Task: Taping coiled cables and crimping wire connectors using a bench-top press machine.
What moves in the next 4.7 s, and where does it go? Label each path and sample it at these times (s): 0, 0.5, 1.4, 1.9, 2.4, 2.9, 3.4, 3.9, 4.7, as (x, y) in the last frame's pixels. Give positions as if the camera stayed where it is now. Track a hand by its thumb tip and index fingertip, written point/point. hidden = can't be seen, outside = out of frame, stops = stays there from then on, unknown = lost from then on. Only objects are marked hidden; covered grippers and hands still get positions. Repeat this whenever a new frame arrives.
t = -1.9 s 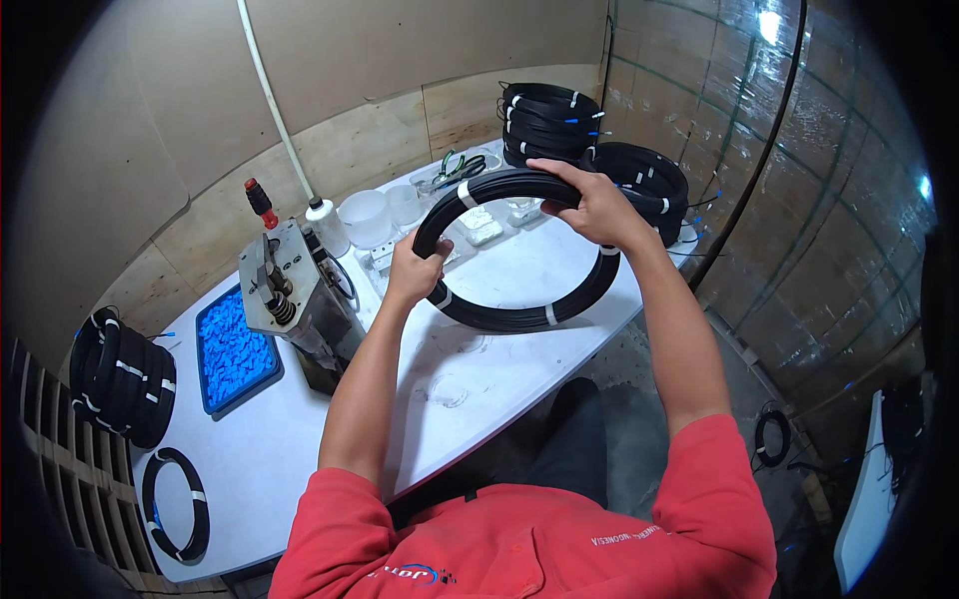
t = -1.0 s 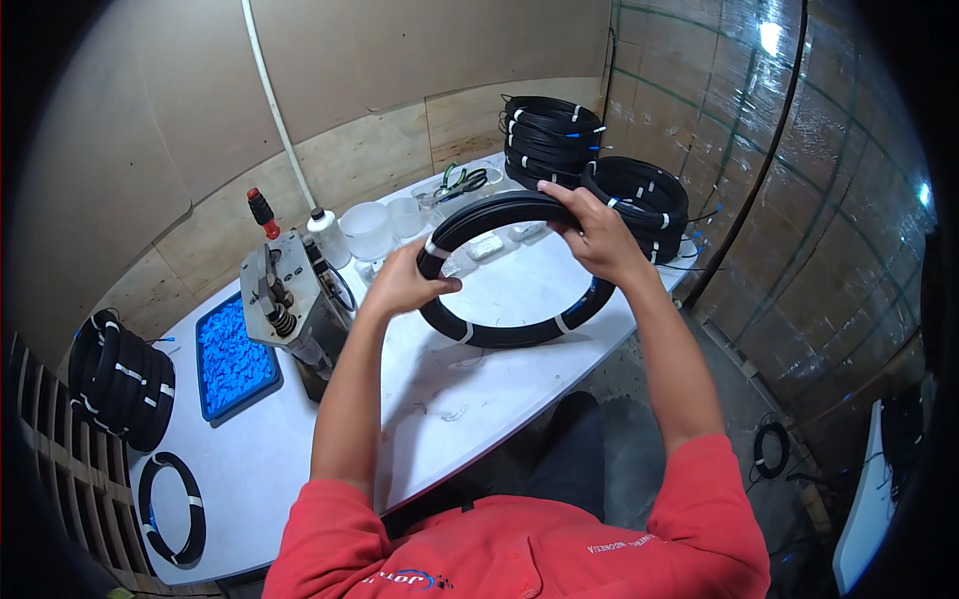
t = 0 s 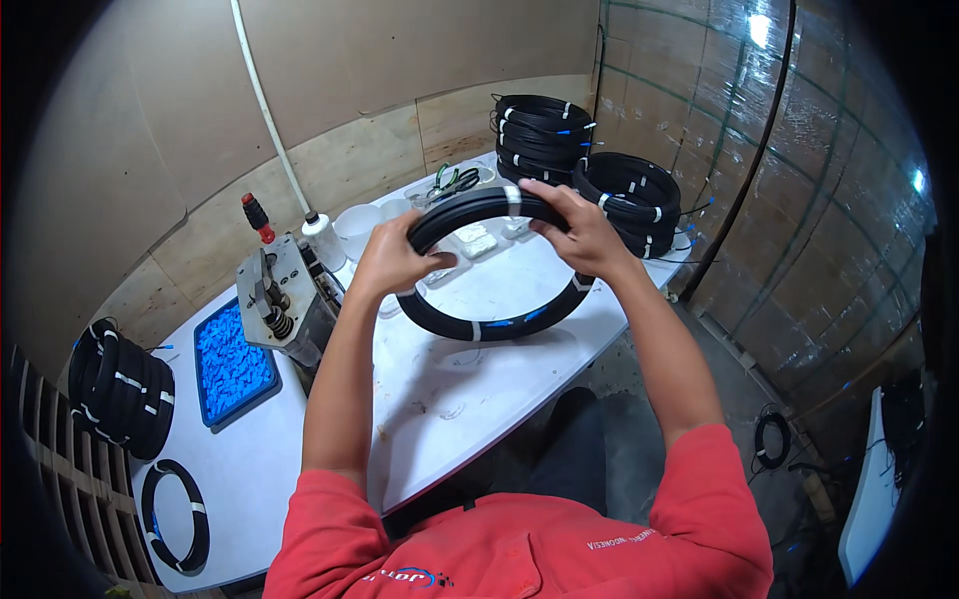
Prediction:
black cable coil with white tape: (494, 264) (504, 276) (499, 268) (486, 275) (480, 282) (493, 277) (489, 249) (490, 274) (495, 294)
left hand: (451, 256)/(431, 237) (470, 241)/(458, 227) (435, 272)/(428, 268) (417, 264)/(406, 274) (408, 276)/(402, 277) (360, 244)/(407, 274) (408, 272)/(400, 287) (411, 273)/(401, 285) (417, 288)/(413, 293)
right hand: (533, 231)/(519, 188) (528, 241)/(524, 184) (567, 258)/(575, 250) (562, 252)/(576, 219) (565, 264)/(586, 228) (620, 247)/(580, 233) (575, 239)/(587, 251) (604, 241)/(581, 226) (578, 261)/(580, 238)

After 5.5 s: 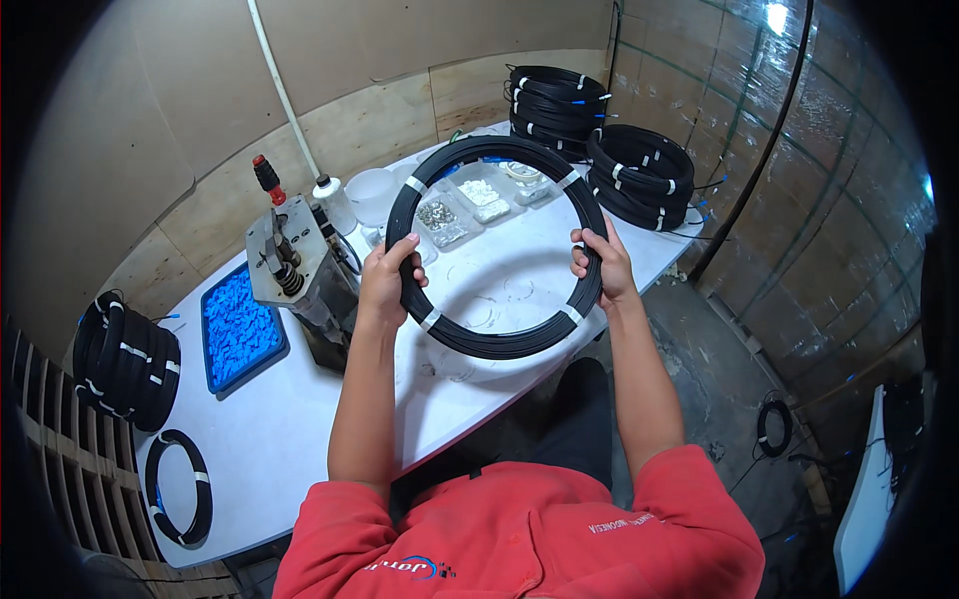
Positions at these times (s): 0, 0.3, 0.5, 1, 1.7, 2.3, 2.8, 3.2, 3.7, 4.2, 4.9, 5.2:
black cable coil with white tape: (496, 247) (505, 249) (518, 244) (529, 264) (505, 246) (503, 256) (499, 251) (499, 266) (502, 224) (501, 249) (491, 255) (491, 261)
left hand: (415, 234)/(411, 248) (419, 250)/(421, 260) (424, 228)/(430, 234) (463, 231)/(450, 233) (412, 231)/(422, 242) (400, 238)/(391, 200) (394, 247)/(391, 219) (366, 215)/(403, 218) (383, 224)/(402, 256) (398, 226)/(419, 249) (400, 231)/(410, 245) (398, 232)/(410, 247)
right hand: (585, 231)/(587, 207) (591, 244)/(594, 196) (614, 226)/(604, 168) (602, 193)/(569, 158) (580, 236)/(587, 204) (591, 235)/(604, 210) (584, 234)/(602, 194) (643, 213)/(590, 201) (595, 225)/(599, 228) (606, 213)/(589, 231) (591, 229)/(579, 235) (594, 230)/(580, 241)

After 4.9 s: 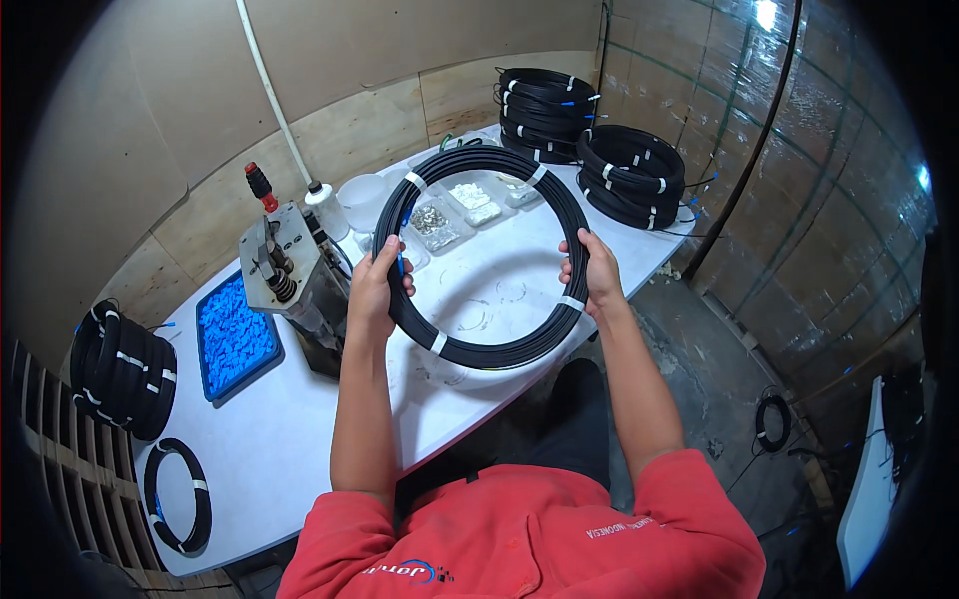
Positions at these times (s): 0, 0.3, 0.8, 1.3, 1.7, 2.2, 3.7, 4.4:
black cable coil with white tape: (482, 258) (484, 263) (491, 265) (485, 261) (495, 255) (505, 250) (494, 269) (501, 224)
left hand: (392, 235)/(402, 249) (390, 237)/(402, 251) (389, 248)/(408, 262) (387, 241)/(400, 252) (399, 228)/(408, 239) (435, 229)/(420, 219) (386, 238)/(401, 230) (401, 238)/(408, 256)
right hand: (582, 229)/(571, 235) (585, 230)/(572, 241) (588, 226)/(577, 230) (584, 234)/(577, 238) (578, 236)/(582, 224) (571, 198)/(554, 144) (602, 230)/(591, 215) (601, 224)/(600, 219)

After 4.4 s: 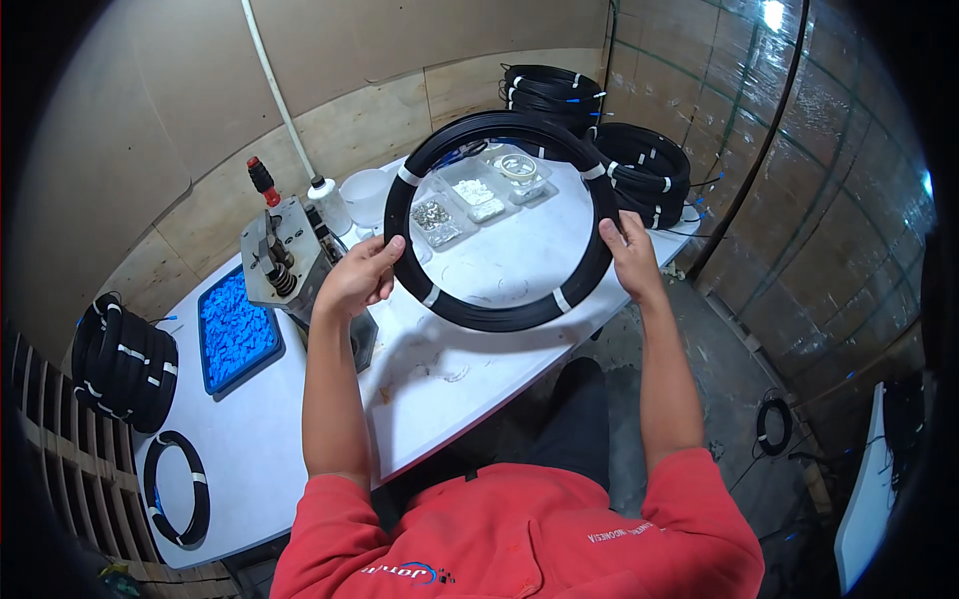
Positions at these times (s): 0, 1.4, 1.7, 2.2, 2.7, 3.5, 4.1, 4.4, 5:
black cable coil with white tape: (501, 222) (495, 269) (500, 271) (498, 236) (488, 248) (487, 260) (487, 258) (495, 249) (482, 243)
left hand: (399, 235)/(406, 253) (402, 246)/(408, 256) (370, 232)/(407, 238) (402, 244)/(390, 278) (394, 230)/(405, 251) (394, 236)/(384, 224) (386, 243)/(389, 231) (408, 229)/(409, 221) (399, 252)/(397, 259)
right hand: (602, 222)/(600, 217) (594, 236)/(594, 226) (627, 241)/(596, 208) (589, 213)/(594, 233) (589, 211)/(580, 222) (582, 239)/(594, 208) (572, 249)/(590, 207) (581, 214)/(578, 149) (582, 226)/(570, 230)

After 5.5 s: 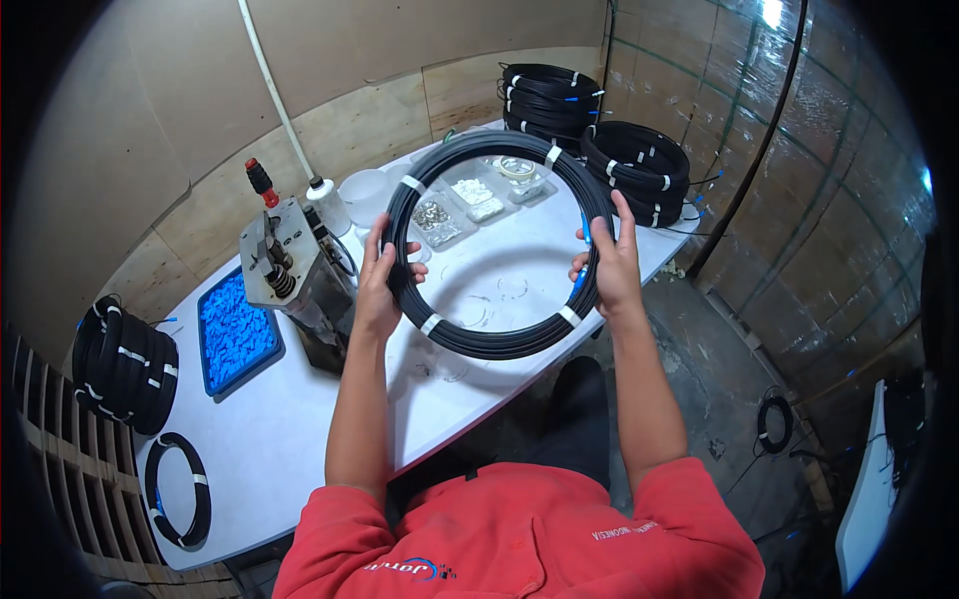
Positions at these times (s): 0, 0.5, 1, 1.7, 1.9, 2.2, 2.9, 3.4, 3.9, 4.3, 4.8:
black cable coil with white tape: (498, 244) (494, 222) (487, 253) (495, 277) (499, 250) (496, 214) (489, 243) (497, 239) (483, 226) (487, 233) (491, 254)
left hand: (382, 238)/(396, 223) (378, 242)/(395, 262) (409, 242)/(402, 260) (393, 245)/(401, 236) (361, 225)/(406, 246) (392, 245)/(409, 261) (411, 245)/(408, 258) (425, 217)/(411, 215) (394, 232)/(389, 249) (402, 240)/(399, 257) (408, 249)/(406, 263)
right hand: (601, 215)/(605, 196) (586, 228)/(590, 229) (581, 224)/(572, 230) (609, 210)/(580, 210) (636, 217)/(589, 209) (587, 222)/(592, 233) (563, 230)/(575, 233) (561, 200)/(559, 164) (588, 212)/(576, 216) (589, 221)/(582, 233) (589, 224)/(588, 214)

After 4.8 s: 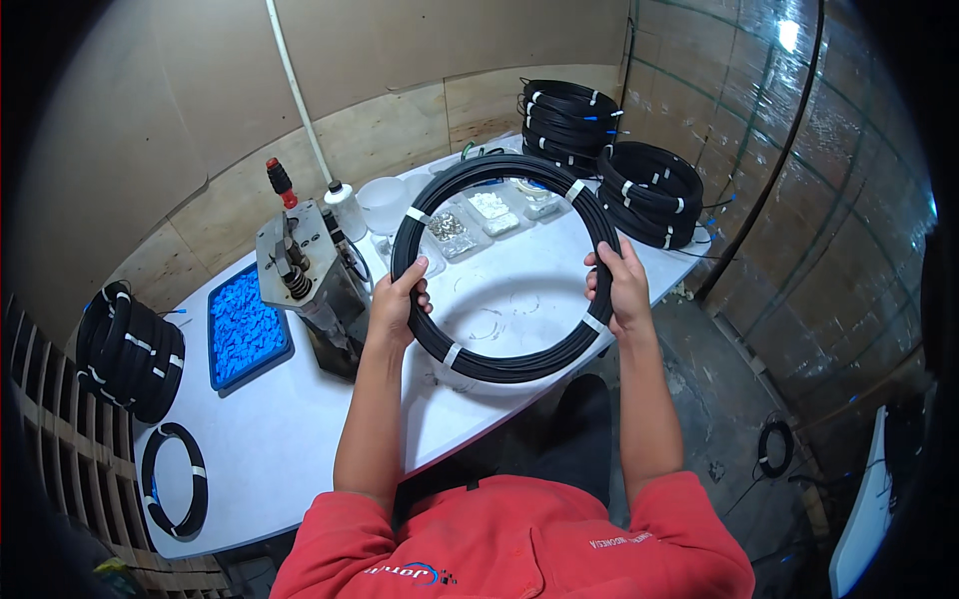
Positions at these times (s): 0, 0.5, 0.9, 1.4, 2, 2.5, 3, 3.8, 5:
black cable coil with white tape: (505, 268) (501, 265) (400, 282) (245, 415) (203, 496) (194, 499) (186, 478) stops
left hand: (424, 259)/(421, 273) (421, 262)/(415, 273) (302, 313)/(306, 320) (188, 482)/(201, 490) (193, 556)/(192, 560) (193, 552)/(184, 548) (178, 523)/(170, 523) stops
right hand: (603, 243)/(601, 233) (602, 244)/(599, 226) (524, 227)/(512, 210) (312, 300)/(298, 280) (207, 412)/(198, 383) (192, 438)/(183, 417) (187, 424)/(184, 413) (185, 424)/(180, 410) (185, 420)/(175, 400)

